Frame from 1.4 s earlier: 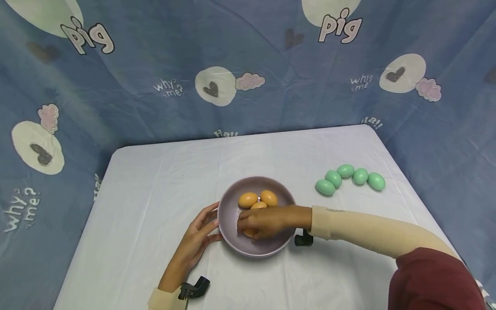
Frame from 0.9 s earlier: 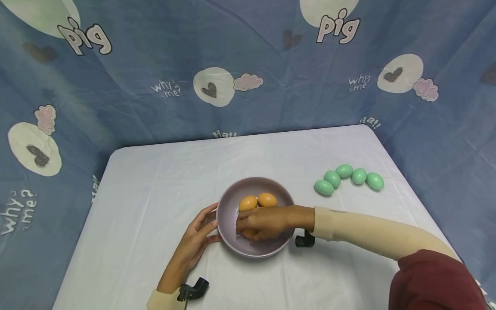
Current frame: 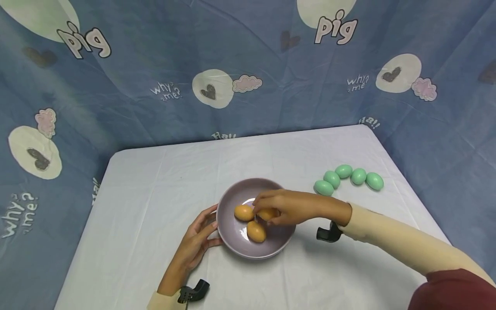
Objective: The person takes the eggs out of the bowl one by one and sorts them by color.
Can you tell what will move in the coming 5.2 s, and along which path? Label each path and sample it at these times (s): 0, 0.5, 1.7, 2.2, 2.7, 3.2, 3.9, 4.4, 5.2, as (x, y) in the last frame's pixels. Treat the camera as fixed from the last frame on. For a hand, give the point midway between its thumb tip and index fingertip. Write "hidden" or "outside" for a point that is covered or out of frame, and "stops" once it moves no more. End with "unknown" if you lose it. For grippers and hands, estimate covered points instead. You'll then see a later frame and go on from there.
orange egg: (267, 213) (303, 197) (341, 207) (339, 214) (338, 216) (338, 216) (331, 218) stops
right hand: (255, 218) (287, 201) (326, 208) (324, 215) (322, 214) (323, 215) (318, 198) (278, 196) (241, 203)

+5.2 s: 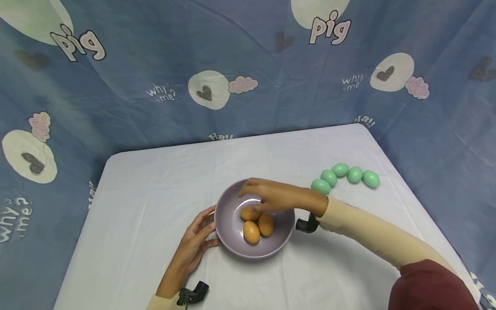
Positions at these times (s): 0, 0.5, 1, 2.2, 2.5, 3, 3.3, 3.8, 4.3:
orange egg: (250, 213) (250, 213) (249, 213) (251, 219) (251, 219) (252, 214) (255, 209) (282, 190) (323, 191)
right hand: (238, 203) (237, 212) (238, 215) (241, 221) (242, 221) (240, 215) (243, 210) (270, 194) (310, 192)

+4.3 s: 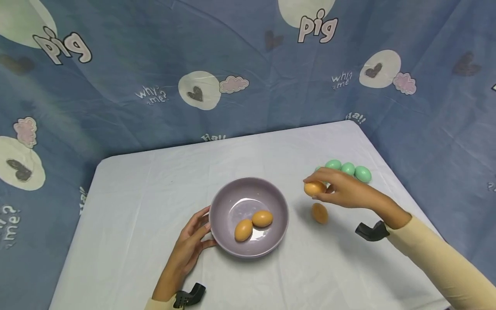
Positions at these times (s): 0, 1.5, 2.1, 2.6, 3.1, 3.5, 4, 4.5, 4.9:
orange egg: (315, 188) (334, 205) (333, 205) (332, 209) stops
right hand: (302, 190) (322, 203) (320, 203) (324, 192) (288, 186) (252, 196) (228, 211) (223, 227) (227, 236)

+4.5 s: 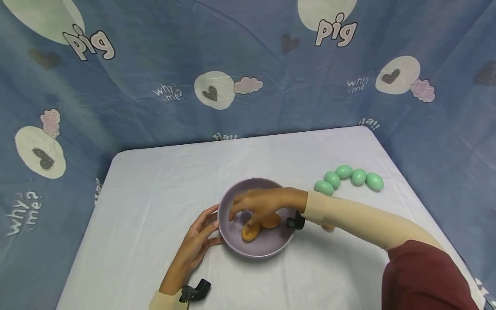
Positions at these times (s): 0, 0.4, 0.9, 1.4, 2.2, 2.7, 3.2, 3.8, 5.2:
orange egg: (250, 231) (248, 232) (247, 232) (247, 232) (272, 209) (326, 201) (353, 200) (359, 206) (356, 207)
right hand: (232, 225) (236, 235) (239, 237) (238, 237) (264, 212) (315, 202) (340, 200) (346, 203) (347, 191)

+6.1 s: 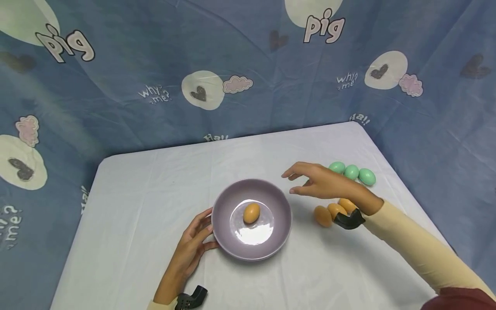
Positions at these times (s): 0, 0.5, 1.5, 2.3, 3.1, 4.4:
orange egg: (251, 213) (251, 213) (253, 218) (254, 219) (306, 189) (364, 190)
right hand: (279, 185) (248, 198) (243, 222) (244, 223) (291, 194) (346, 187)

